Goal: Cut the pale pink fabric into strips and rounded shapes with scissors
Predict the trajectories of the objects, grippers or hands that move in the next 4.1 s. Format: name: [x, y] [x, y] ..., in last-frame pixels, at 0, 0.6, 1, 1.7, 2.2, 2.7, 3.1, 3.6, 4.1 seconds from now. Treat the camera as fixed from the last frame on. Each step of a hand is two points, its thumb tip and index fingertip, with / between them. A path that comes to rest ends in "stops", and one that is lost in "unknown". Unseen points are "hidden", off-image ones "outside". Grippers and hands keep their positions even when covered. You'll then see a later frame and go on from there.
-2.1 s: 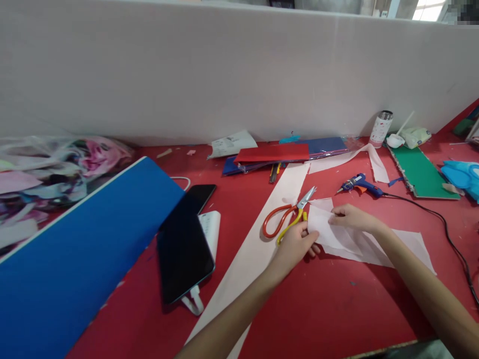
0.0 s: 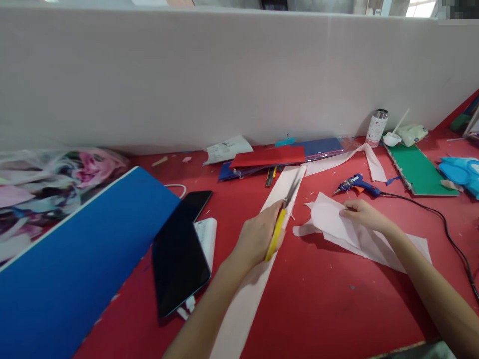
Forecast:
scissors with red and yellow handles: [283, 212] [296, 225] stops
left hand: [278, 226]/[285, 209] [295, 227]/[295, 219] [296, 227]/[295, 219] [296, 227]/[297, 221] [296, 228]/[296, 223] [296, 229]/[295, 224] [296, 230]/[295, 224] [296, 229]/[297, 218] [294, 231]/[295, 219]

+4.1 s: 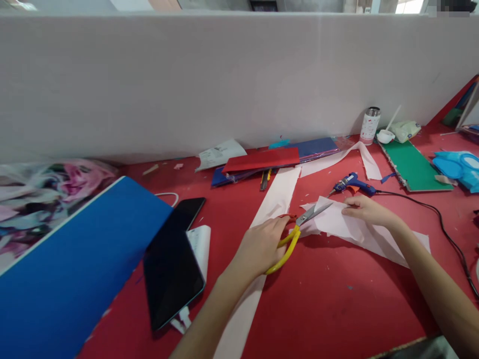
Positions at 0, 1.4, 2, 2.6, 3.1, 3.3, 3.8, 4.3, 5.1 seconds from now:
left hand: [290, 234]/[291, 221] [290, 233]/[292, 220] [290, 236]/[293, 227] [291, 238]/[293, 227] [289, 241]/[293, 230] [287, 243]/[294, 231] [287, 242]/[293, 233] [287, 242]/[293, 233] [292, 242]/[296, 231]
right hand: [342, 212]/[352, 213] [343, 214]/[354, 214] [344, 217]/[355, 217] [344, 218]/[354, 218] [344, 217]/[354, 218] [345, 218]/[354, 219] [346, 218]/[354, 220] stops

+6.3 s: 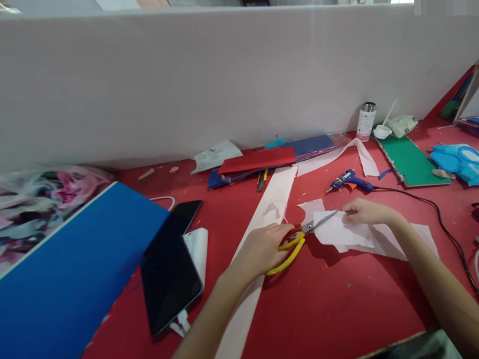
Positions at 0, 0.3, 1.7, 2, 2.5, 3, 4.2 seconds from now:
scissors with red and yellow handles: [299, 232] [301, 232] [295, 221] [293, 219] [282, 220] stops
pale pink fabric piece: [364, 233] [365, 233] [365, 236] [364, 237] [356, 246] [331, 219] [325, 211]
left hand: [294, 242]/[295, 232] [294, 243]/[296, 233] [293, 229]/[288, 222] [289, 225]/[285, 219] [313, 239]/[316, 240] [292, 222]/[295, 223] [293, 220]/[295, 213]
right hand: [345, 221]/[352, 221] [345, 220]/[351, 223] [346, 222]/[353, 223] [341, 224]/[349, 224] [328, 234]/[337, 234] [334, 203]/[329, 204] [325, 203]/[321, 207]

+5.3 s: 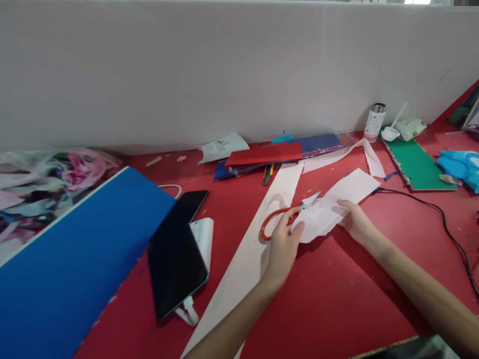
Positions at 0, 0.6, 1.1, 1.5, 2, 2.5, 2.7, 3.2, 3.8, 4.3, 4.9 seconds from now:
scissors with red and yellow handles: [290, 213] [290, 213] [290, 213] [290, 213] [296, 216] [294, 214] [294, 213] [308, 222] [303, 228] [306, 229] [304, 223]
pale pink fabric piece: [334, 206] [334, 207] [338, 206] [343, 207] [353, 206] [354, 203] [354, 204] [356, 203] [352, 205] [349, 208] [336, 220]
left hand: [302, 221]/[299, 209] [301, 222]/[296, 208] [305, 226]/[301, 211] [310, 227]/[307, 211] [295, 226]/[285, 216] unknown
right hand: [337, 201]/[331, 200] [321, 214]/[317, 213] [323, 218]/[321, 215] [331, 222]/[326, 213] [344, 216]/[341, 214] [347, 212]/[343, 210] [348, 211]/[344, 208] [350, 210]/[346, 208] [347, 214]/[342, 214] [345, 214]/[339, 214] [332, 227]/[326, 230]

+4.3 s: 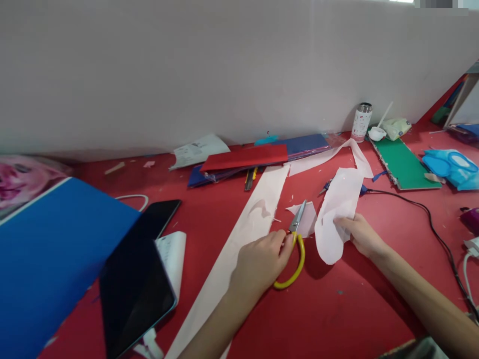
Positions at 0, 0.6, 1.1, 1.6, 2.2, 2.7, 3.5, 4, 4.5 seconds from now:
pale pink fabric piece: [338, 212] [324, 227] [322, 229] [321, 231] [319, 233] [319, 231] [320, 229] [319, 226] [323, 221]
left hand: [290, 237]/[282, 250] [312, 245]/[304, 255] [310, 243]/[304, 247] [312, 247]/[311, 241] [311, 249]/[311, 230] [311, 248]/[314, 228] [313, 250]/[316, 234] [310, 248]/[308, 224] [298, 237]/[297, 221]
right hand: [333, 219]/[328, 220] [319, 235]/[314, 238] [319, 237]/[314, 240] [317, 238]/[313, 241] [317, 235]/[313, 242] [315, 242]/[313, 252] [319, 232]/[317, 253] [314, 247]/[314, 256] [321, 238]/[316, 245]

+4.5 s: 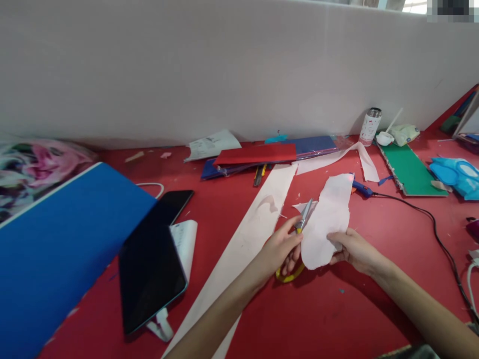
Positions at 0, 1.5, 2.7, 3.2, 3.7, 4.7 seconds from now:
scissors with red and yellow handles: [297, 231] [306, 233] stops
pale pink fabric piece: [328, 220] [348, 203] [349, 202] [351, 201] stops
left hand: [303, 233]/[302, 219] [292, 256]/[300, 226] [293, 251]/[299, 229] [294, 250]/[300, 233] stops
right hand: [325, 236]/[320, 243] [350, 208]/[341, 209] [351, 208]/[344, 208] [351, 207]/[345, 206] stops

